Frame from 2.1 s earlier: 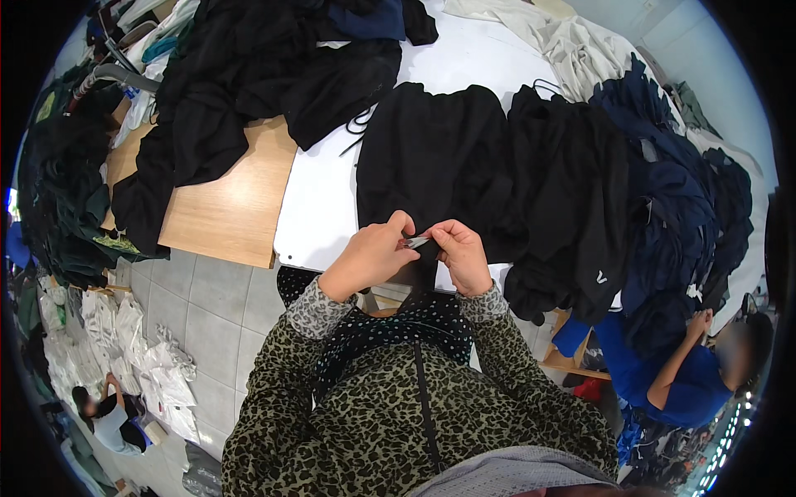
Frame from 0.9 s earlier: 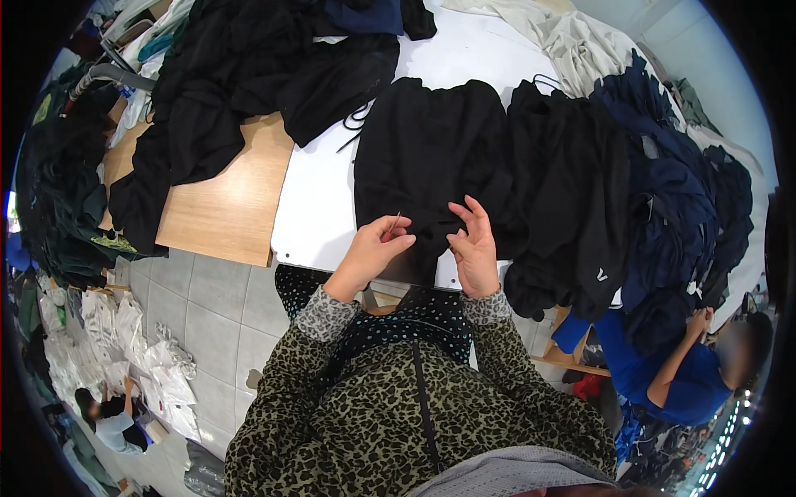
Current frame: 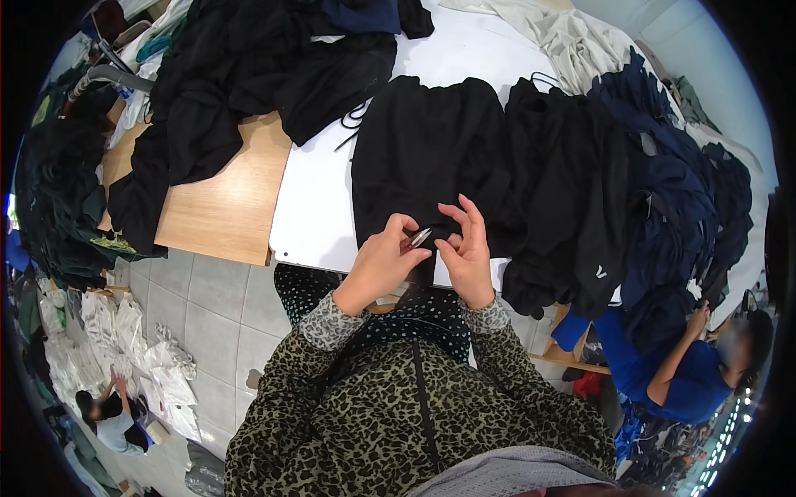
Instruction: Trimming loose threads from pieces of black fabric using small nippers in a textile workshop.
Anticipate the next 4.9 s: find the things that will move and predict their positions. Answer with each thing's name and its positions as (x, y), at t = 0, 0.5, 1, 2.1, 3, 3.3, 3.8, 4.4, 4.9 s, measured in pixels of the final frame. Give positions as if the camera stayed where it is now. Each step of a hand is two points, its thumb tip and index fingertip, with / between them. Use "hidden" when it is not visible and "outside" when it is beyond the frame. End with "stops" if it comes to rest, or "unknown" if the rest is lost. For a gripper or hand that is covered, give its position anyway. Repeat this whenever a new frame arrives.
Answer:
small metal thread nippers: (419, 237) (420, 238) (416, 204) (359, 238) (408, 235) (407, 232) (414, 243) (404, 246) (409, 236)
left hand: (426, 250)/(411, 229) (426, 250)/(413, 228) (435, 218)/(431, 220) (377, 242)/(379, 235) (435, 251)/(428, 231) (432, 250)/(426, 235) (436, 247)/(431, 231) (425, 241)/(422, 238) (423, 238)/(421, 242)
right hand: (441, 244)/(461, 195) (441, 245)/(461, 196) (440, 238)/(466, 192) (465, 223)/(454, 210) (472, 229)/(468, 227) (473, 228)/(469, 231) (457, 237)/(462, 217) (453, 239)/(468, 219) (449, 244)/(465, 213)

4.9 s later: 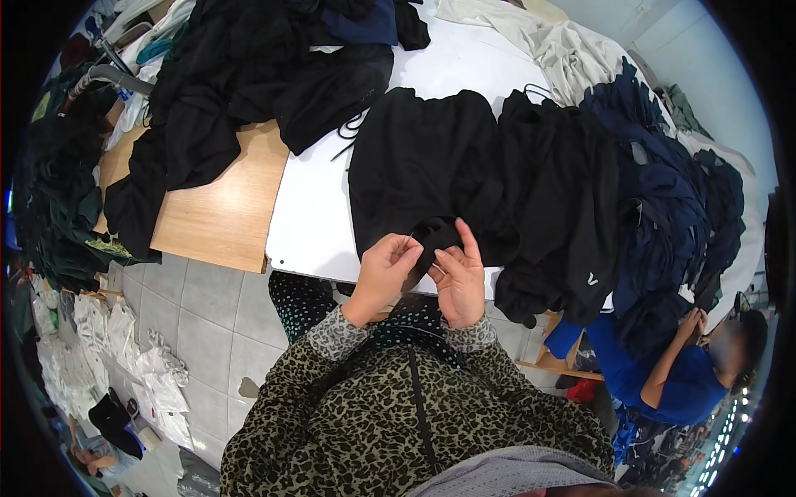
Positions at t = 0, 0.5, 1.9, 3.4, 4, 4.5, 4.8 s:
small metal thread nippers: (404, 245) (399, 243) (388, 247) (370, 244) (371, 249) (376, 236) (403, 224)
left hand: (417, 246)/(415, 250) (417, 246)/(418, 252) (410, 252)/(408, 254) (396, 252)/(390, 239) (394, 254)/(388, 248) (406, 248)/(397, 236) (421, 237)/(418, 234)
right hand: (443, 252)/(458, 222) (442, 251)/(444, 229) (450, 251)/(462, 224) (454, 247)/(457, 228) (456, 251)/(459, 230) (424, 279)/(458, 257) (429, 259)/(440, 233)

